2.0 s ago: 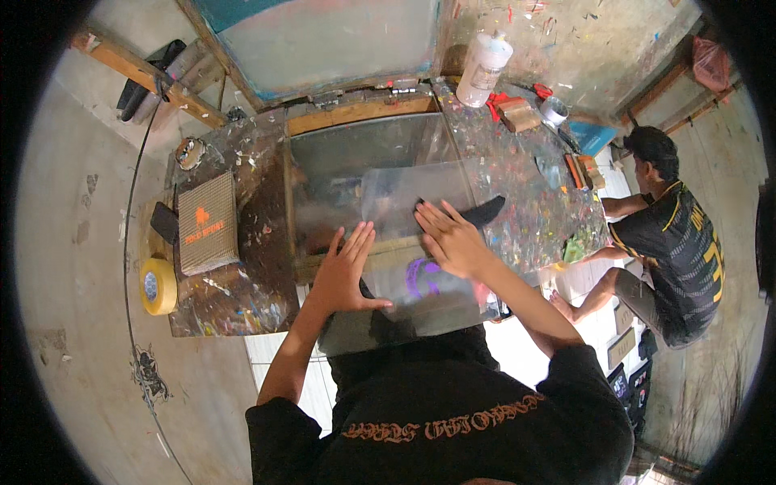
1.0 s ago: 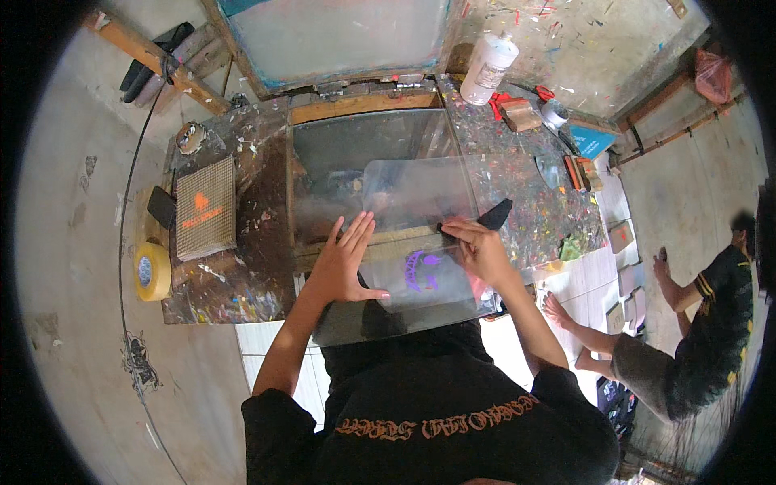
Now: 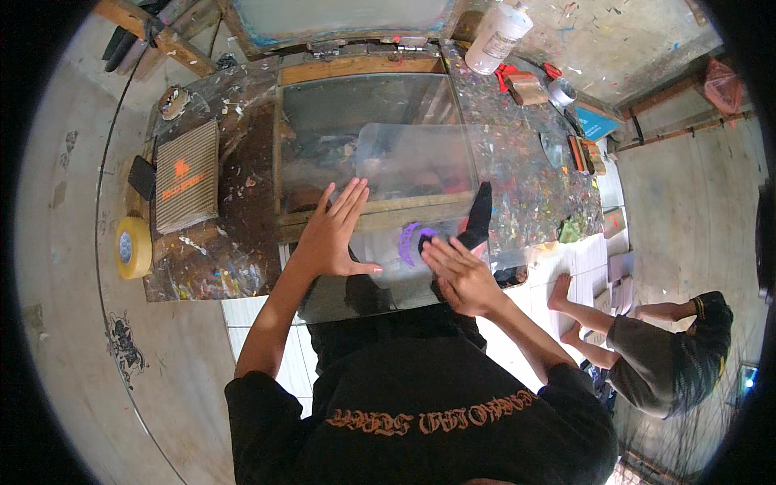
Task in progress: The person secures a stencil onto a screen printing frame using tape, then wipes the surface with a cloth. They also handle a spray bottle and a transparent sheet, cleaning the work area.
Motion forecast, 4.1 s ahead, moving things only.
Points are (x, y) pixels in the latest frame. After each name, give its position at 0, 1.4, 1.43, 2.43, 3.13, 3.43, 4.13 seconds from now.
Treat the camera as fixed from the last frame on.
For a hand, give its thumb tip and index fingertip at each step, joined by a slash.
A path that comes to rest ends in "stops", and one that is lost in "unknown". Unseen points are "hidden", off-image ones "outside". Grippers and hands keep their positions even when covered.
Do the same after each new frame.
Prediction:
black cloth: (470, 230) (453, 230) (458, 226) (475, 213) (464, 237) (467, 240) (447, 226)
right hand: (439, 280)/(423, 251) (408, 288)/(404, 256) (410, 279)/(407, 247) (428, 271)/(432, 235) (425, 284)/(421, 253) (430, 285)/(426, 257) (406, 283)/(402, 251)

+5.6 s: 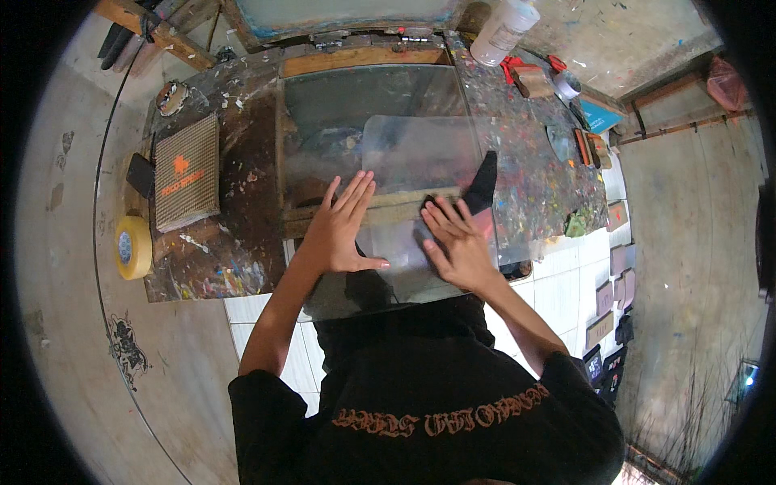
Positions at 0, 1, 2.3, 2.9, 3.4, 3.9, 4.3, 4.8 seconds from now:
black cloth: (475, 196) (442, 225) (426, 259) (447, 216) (400, 235) (446, 213) (438, 213) (563, 138)
right hand: (422, 253)/(425, 218) (453, 224)/(451, 202) (454, 283)/(432, 266) (458, 257)/(438, 232) (412, 265)/(403, 230) (449, 251)/(441, 220) (464, 236)/(447, 219) (522, 83)/(530, 73)

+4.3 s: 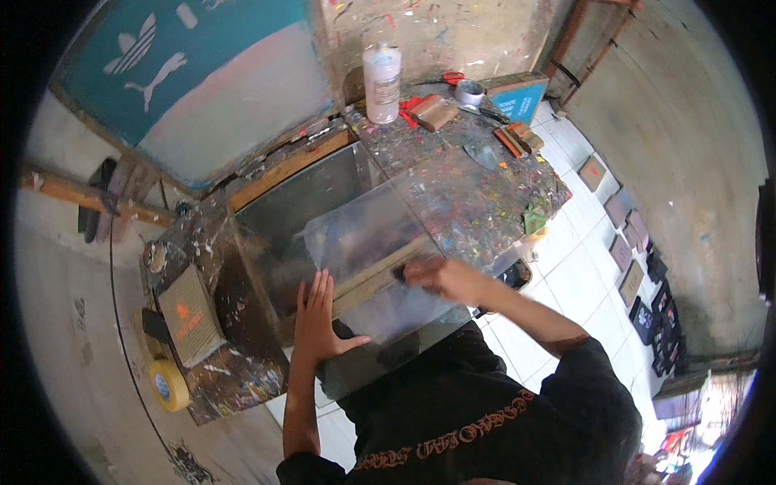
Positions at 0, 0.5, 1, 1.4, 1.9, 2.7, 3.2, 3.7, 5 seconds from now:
black cloth: (404, 273) (485, 143) stops
red cloth: (410, 109) (408, 110) (403, 115) (417, 74) (386, 220) (385, 238) (381, 325) (434, 265) (334, 244)
right hand: (430, 284)/(409, 277) (424, 118)/(429, 104) (399, 100)/(407, 96) (430, 65)/(427, 61) (400, 233)/(389, 214) (391, 271)/(381, 241) (393, 352)/(384, 319) (414, 324)/(415, 291) (346, 301)/(324, 257)

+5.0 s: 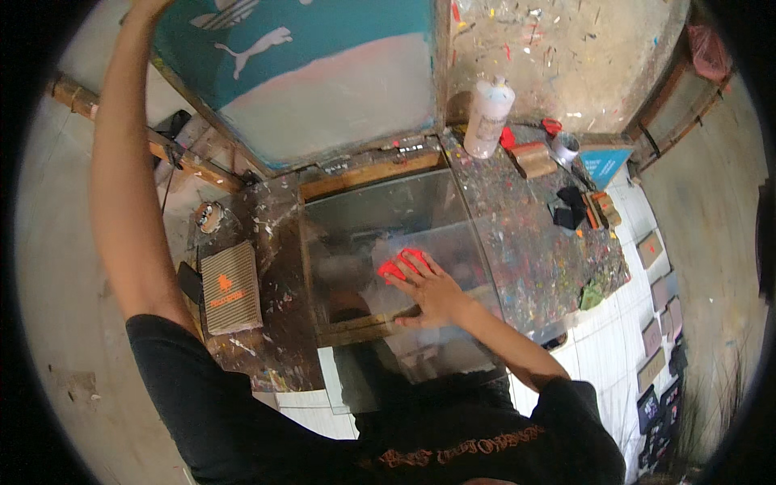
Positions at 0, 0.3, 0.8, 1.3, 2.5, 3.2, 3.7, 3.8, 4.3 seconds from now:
red cloth: (403, 263) (402, 261) hidden hidden (495, 329) (557, 199) stops
wooden screen printing frame with teal logo stencil: (309, 67) (306, 73) (380, 295) (387, 293) (393, 287) (389, 283) (386, 285) (385, 286) (400, 294)
left hand: outside outside (341, 430)/(306, 425) (374, 422)/(363, 411) (431, 412)/(416, 393) (425, 411)/(414, 393) (429, 421)/(414, 396) (432, 422)/(413, 397) (426, 417)/(421, 392)
right hand: (397, 321)/(389, 272) (398, 319)/(390, 270) (417, 350)/(410, 318) (423, 413)/(412, 402) (516, 329)/(504, 321) (520, 247)/(527, 220) (493, 264)/(502, 238) (496, 265)/(507, 238) (556, 428)/(566, 418)

